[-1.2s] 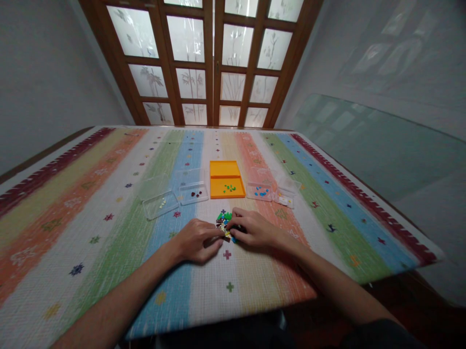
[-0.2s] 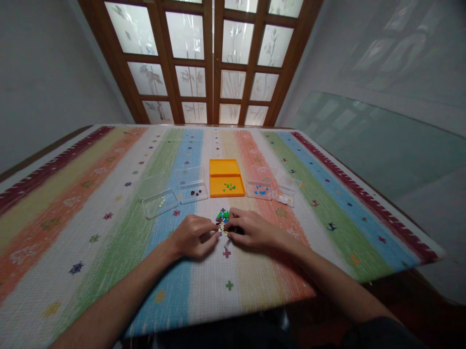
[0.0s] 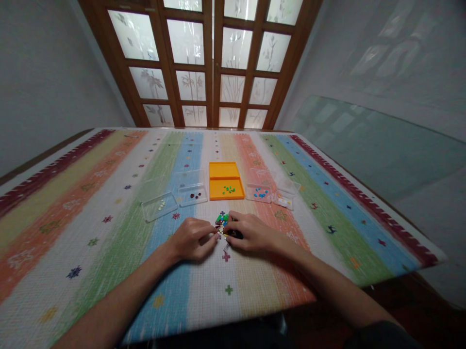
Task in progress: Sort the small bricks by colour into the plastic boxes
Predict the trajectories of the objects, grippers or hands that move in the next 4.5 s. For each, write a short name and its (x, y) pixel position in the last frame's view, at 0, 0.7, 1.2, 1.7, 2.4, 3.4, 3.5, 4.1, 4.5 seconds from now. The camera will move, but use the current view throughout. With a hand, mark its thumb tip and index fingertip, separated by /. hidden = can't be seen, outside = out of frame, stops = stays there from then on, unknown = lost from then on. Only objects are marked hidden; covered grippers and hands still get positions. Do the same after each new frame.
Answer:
small yellow bricks: (224, 236) (223, 234) (223, 233) (223, 232) hidden hidden hidden (278, 189) (290, 190)
right hand: (227, 239)/(224, 238) (229, 237)/(222, 237) (228, 238)/(222, 241) (226, 237)/(224, 239) (227, 235)/(225, 238) (234, 238)/(225, 237) (235, 238)/(224, 237) (277, 191)/(278, 192) (288, 194)/(289, 195)

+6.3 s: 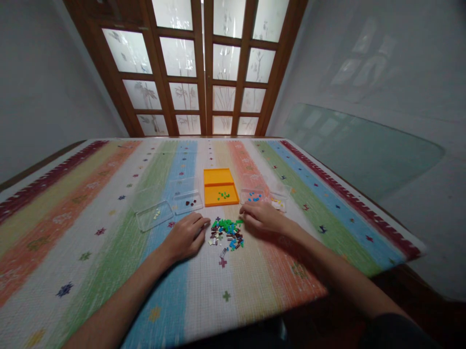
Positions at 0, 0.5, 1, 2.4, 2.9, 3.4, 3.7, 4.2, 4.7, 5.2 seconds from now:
left hand: (204, 229)/(212, 225) (212, 244)/(217, 237) (211, 244)/(221, 240) (212, 238)/(217, 241) (212, 240)/(219, 243) (215, 237)/(219, 239) (216, 236)/(221, 237) (217, 234)/(219, 238) (216, 235)/(225, 235) (221, 240)/(227, 241)

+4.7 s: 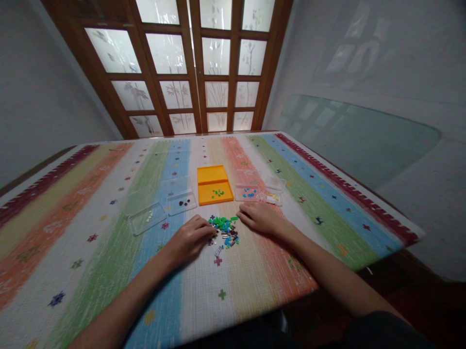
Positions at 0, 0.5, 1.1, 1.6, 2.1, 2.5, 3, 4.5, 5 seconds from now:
left hand: (210, 234)/(219, 233) (216, 238)/(222, 239) (216, 239)/(222, 239) (216, 240)/(220, 240) (217, 242)/(220, 243) (215, 242)/(219, 243) (214, 241)/(217, 246) (217, 244)/(223, 244) (218, 241)/(218, 246)

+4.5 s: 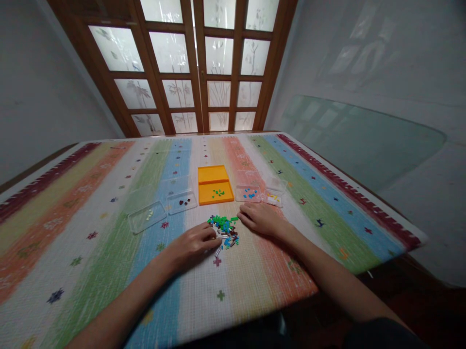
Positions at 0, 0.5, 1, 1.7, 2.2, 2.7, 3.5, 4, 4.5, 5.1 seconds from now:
small white bricks: (217, 236) hidden hidden (152, 211) stops
small dark brown bricks: hidden hidden (204, 233) (204, 233) (204, 233) (204, 233) (203, 231) (201, 231) (204, 231) (187, 213)
left hand: (216, 244)/(223, 245) (217, 242)/(218, 247) (168, 208)/(172, 208) (152, 208)/(154, 211) (157, 202)/(160, 198) (205, 240)/(212, 231) (204, 234)/(211, 230) (204, 234)/(211, 232) (203, 234)/(210, 237) (195, 223)/(199, 223)

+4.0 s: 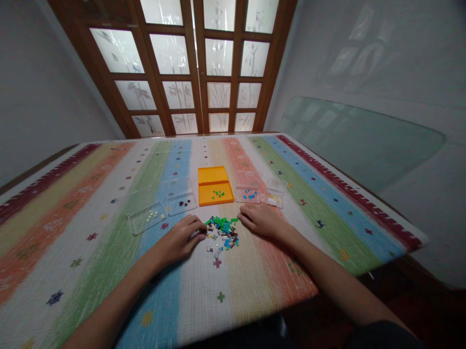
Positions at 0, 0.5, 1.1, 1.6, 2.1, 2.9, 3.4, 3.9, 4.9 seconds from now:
small dark brown bricks: (201, 232) (204, 232) (187, 214) (175, 201) (174, 205) stops
small green bricks: (234, 220) (234, 220) (234, 220) (234, 220) (234, 220) (234, 220) (234, 220) (227, 217) (225, 216)
left hand: (204, 235)/(211, 233) (203, 235)/(210, 238) (195, 224)/(199, 224) (173, 204)/(179, 202) (170, 204)/(177, 198) (190, 219)/(196, 212) (200, 228)/(195, 231) stops
right hand: (239, 216)/(244, 220) (239, 216)/(244, 220) (239, 216)/(244, 220) (239, 216)/(243, 220) (239, 216)/(244, 220) (239, 216)/(244, 220) (235, 220)/(228, 216) (229, 216)/(223, 219) (228, 220)/(222, 221)

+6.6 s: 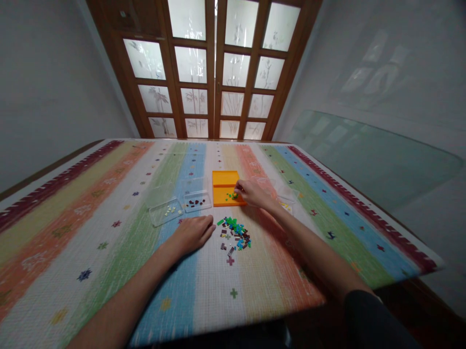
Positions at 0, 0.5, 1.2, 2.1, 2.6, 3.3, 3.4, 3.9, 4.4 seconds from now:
right hand: (236, 191)/(235, 191) (237, 191)/(232, 191) (251, 203)/(245, 204) (251, 228)/(247, 227) (251, 235)/(245, 238) (250, 234)/(240, 231) (250, 233)/(241, 234) (252, 234)/(243, 237) (241, 228)/(240, 229)

